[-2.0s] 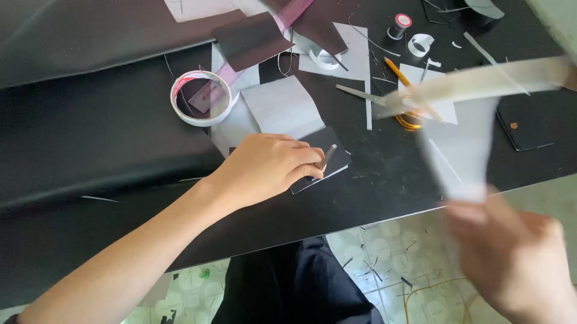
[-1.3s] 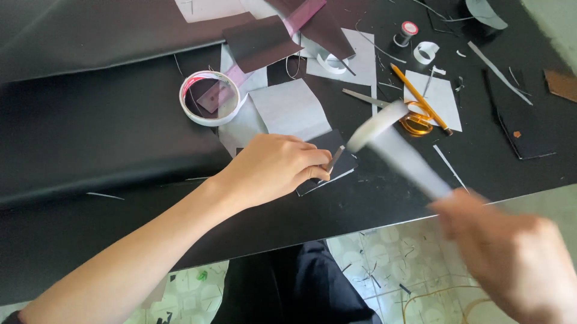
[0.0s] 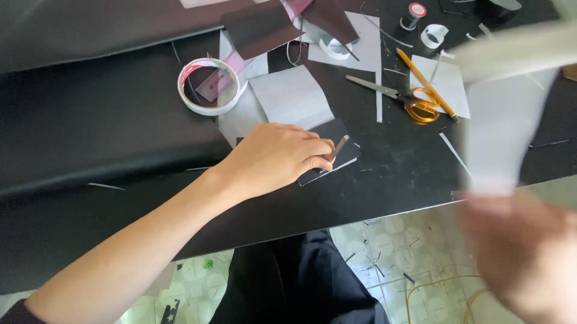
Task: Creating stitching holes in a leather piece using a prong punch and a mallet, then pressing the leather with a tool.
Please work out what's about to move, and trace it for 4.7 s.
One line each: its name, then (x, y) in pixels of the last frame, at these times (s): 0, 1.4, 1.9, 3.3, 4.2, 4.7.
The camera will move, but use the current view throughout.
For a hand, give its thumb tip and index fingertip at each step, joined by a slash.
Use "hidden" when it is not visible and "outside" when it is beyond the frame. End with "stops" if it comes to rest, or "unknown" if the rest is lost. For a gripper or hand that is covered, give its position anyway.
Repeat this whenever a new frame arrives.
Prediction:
white mallet: (500, 112) (302, 228) (303, 228) (304, 223) (450, 113) (419, 88)
metal prong punch: (336, 151) (321, 134) (329, 145) (339, 147) (340, 151) (337, 154)
left hand: (327, 158)/(323, 166) (324, 149)/(316, 147) (332, 154)/(328, 154) (339, 156)/(330, 160) (339, 162)/(334, 166) (342, 170)/(331, 172)
right hand: (488, 221)/(465, 205) (336, 233)/(352, 236) (336, 234)/(354, 238) (337, 238)/(358, 250) (456, 151)/(425, 179) (429, 115)/(413, 150)

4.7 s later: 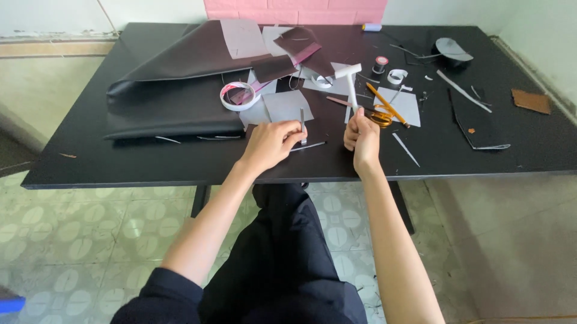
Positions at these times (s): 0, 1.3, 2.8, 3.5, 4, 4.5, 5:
white mallet: (352, 89) (342, 96) (324, 90) (316, 100) stops
left hand: (305, 136)/(300, 139) (305, 138)/(303, 137) (301, 126)/(297, 133) (299, 128)/(296, 134) (301, 129)/(296, 136) (305, 127)/(298, 132) (305, 120)/(300, 129)
right hand: (362, 106)/(355, 129) (354, 110)/(361, 137) (339, 104)/(344, 135) (331, 108)/(325, 141) (336, 112)/(343, 138) (334, 109)/(332, 137) (335, 110)/(333, 140)

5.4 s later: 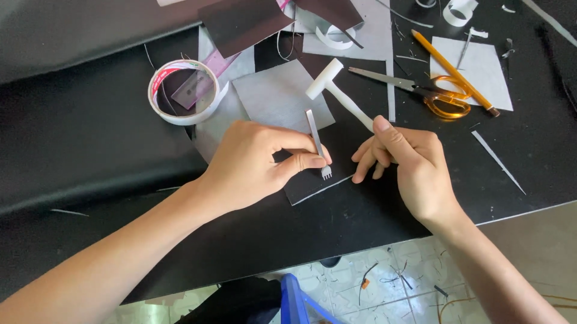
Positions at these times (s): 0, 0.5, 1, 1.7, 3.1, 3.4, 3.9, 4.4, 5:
white mallet: (345, 102) (344, 102) (345, 104) (343, 106) (468, 97) (469, 112) (561, 83) outside outside
metal prong punch: (318, 144) (319, 148) (321, 146) (334, 152) (342, 155) (340, 153) (341, 155) (342, 158) (344, 159)
left hand: (329, 155)/(319, 166) (329, 165)/(329, 165) (327, 161)/(329, 165) (333, 167)/(327, 174) (329, 174)/(330, 173) (330, 172)/(322, 176) (328, 173)/(323, 175) (330, 173)/(328, 178) (325, 170)/(336, 180)
right hand: (381, 115)/(381, 175) (378, 119)/(384, 176) (378, 120)/(385, 175) (375, 121)/(387, 176) (502, 201)/(500, 226) (513, 220)/(501, 229) outside/(547, 259) outside outside

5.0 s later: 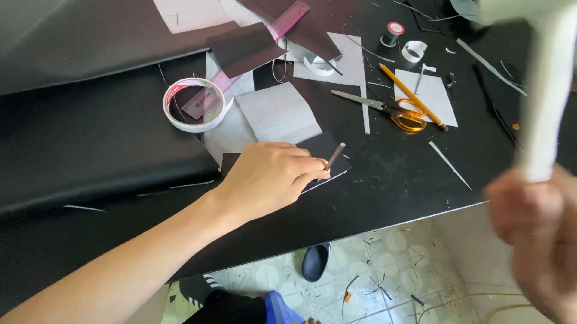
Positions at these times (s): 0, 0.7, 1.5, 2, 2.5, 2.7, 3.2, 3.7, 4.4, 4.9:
white mallet: (545, 90) (406, 136) (442, 134) (424, 136) (384, 167) (401, 151) (499, 100) (377, 96) (348, 111) (346, 114)
metal prong punch: (332, 160) (331, 160) (332, 160) (331, 160) (327, 165) (331, 160) (331, 161) (326, 158) (333, 159) (321, 140)
left hand: (317, 169)/(325, 178) (318, 169)/(326, 176) (320, 170)/(324, 178) (316, 169)/(326, 177) (323, 171)/(323, 174) (319, 169)/(325, 177) (321, 169)/(324, 176) (319, 169)/(323, 173) (326, 173)/(328, 166) (323, 155)/(325, 148)
right hand: (537, 184)/(514, 236) (461, 199)/(474, 227) (509, 202)/(496, 242) (489, 201)/(492, 237) (455, 215)/(465, 242) (452, 214)/(450, 217) (514, 181)/(483, 188) (395, 132)/(387, 169) (377, 139)/(379, 174) (377, 142)/(383, 175)

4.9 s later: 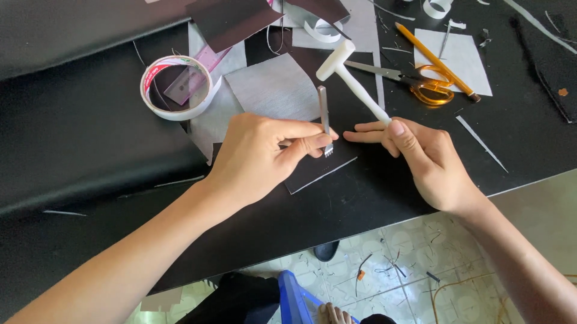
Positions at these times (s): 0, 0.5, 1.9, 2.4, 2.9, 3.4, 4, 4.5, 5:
white mallet: (355, 86) (354, 88) (354, 89) (354, 90) (353, 92) (353, 91) (353, 90) (467, 52) (515, 72)
metal prong punch: (325, 121) (340, 138) (336, 130) (348, 139) (344, 133) (339, 129) (344, 134) (348, 136) (348, 138)
left hand: (328, 140)/(331, 130) (343, 153)/(348, 150) (336, 149)/(343, 147) (340, 157)/(348, 152) (338, 150)/(340, 156) (336, 146)/(342, 146) (339, 152)/(344, 150) (332, 151)/(349, 149) (335, 155)/(350, 148)
right hand: (394, 120)/(402, 161) (393, 120)/(402, 164) (396, 121)/(402, 162) (394, 121)/(400, 166) (393, 123)/(390, 167) (393, 121)/(403, 162) (392, 121)/(386, 167) (506, 112)/(494, 158) outside/(551, 189)

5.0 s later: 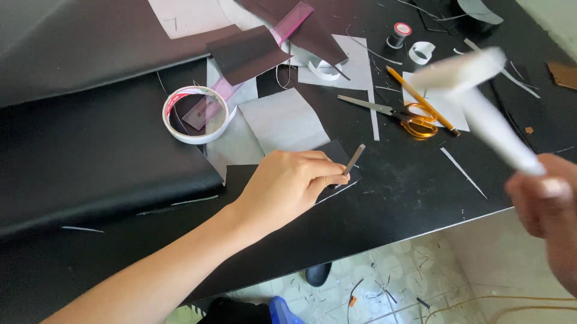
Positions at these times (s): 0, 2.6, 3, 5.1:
white mallet: (487, 117) (419, 156) (494, 112) (434, 89)
right hand: (550, 177)/(523, 214) (490, 201)/(527, 249) (548, 246)/(562, 250) (479, 146)/(448, 198)

